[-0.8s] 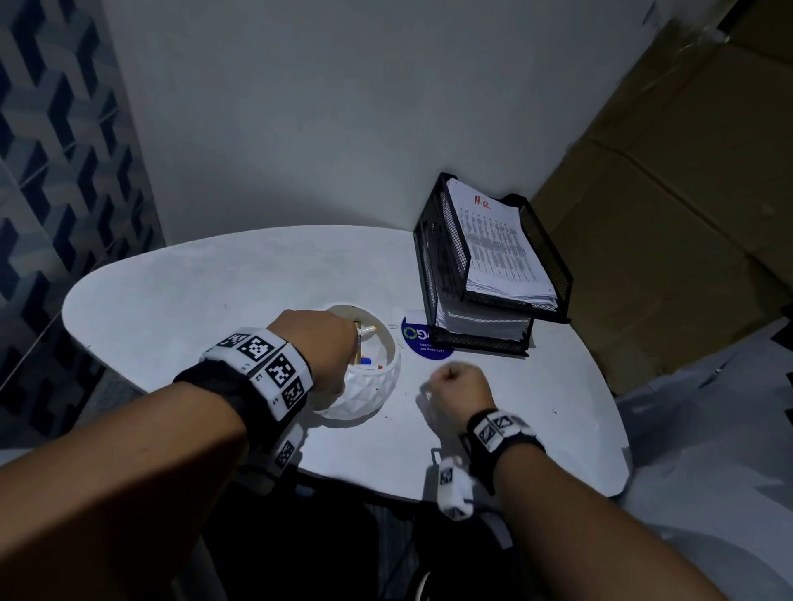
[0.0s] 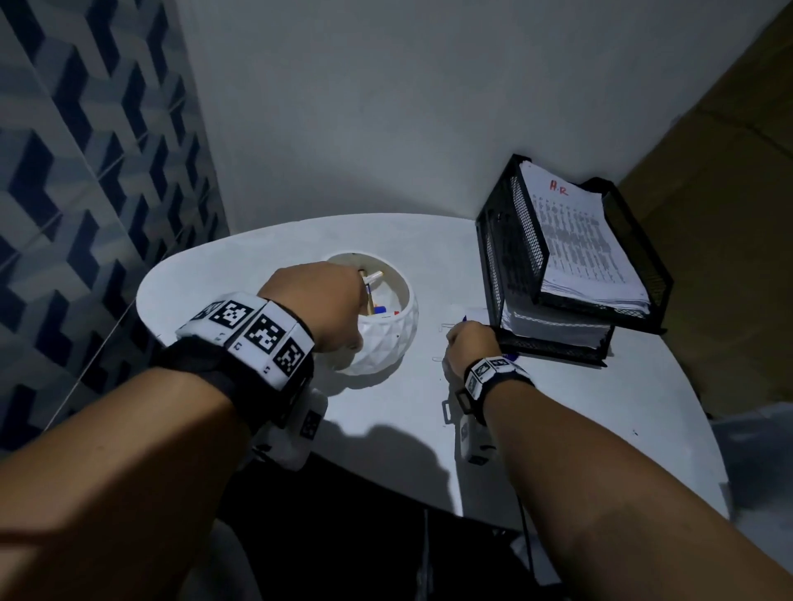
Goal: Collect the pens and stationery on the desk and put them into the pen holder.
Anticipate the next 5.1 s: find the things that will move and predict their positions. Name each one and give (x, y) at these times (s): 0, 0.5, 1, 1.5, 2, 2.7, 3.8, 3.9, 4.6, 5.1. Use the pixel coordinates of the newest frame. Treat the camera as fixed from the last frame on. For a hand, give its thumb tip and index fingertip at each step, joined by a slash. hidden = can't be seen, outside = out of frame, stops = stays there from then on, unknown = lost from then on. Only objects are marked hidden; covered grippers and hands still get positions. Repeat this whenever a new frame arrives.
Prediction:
white faceted pen holder: (373, 316) (381, 325) (384, 332) (385, 344) (377, 333) (382, 336) (376, 333) (375, 333) (379, 340) (446, 366)
small metal paper clip: (439, 359) (439, 359) (435, 366) (409, 289) hidden hidden hidden hidden hidden hidden
small metal paper clip: (447, 326) (447, 326) (447, 326) (444, 322) (442, 319) hidden (424, 342) (427, 342) hidden hidden
left hand: (358, 341)/(345, 321) (368, 345)/(355, 325) (368, 350)/(361, 336) (371, 357)/(362, 340) (365, 350)/(352, 338) (368, 353)/(355, 340) (363, 351)/(351, 339) (363, 350)/(350, 339) (362, 356)/(356, 344) (424, 405)/(418, 382)
right hand: (454, 356)/(451, 356) (469, 347)/(459, 348) (441, 370)/(444, 374) (418, 291)/(407, 290) (454, 336)/(449, 328) (453, 358)/(444, 354) (441, 353)/(434, 356) (448, 350)/(443, 350) (437, 347)/(438, 353) (501, 360)/(470, 340)

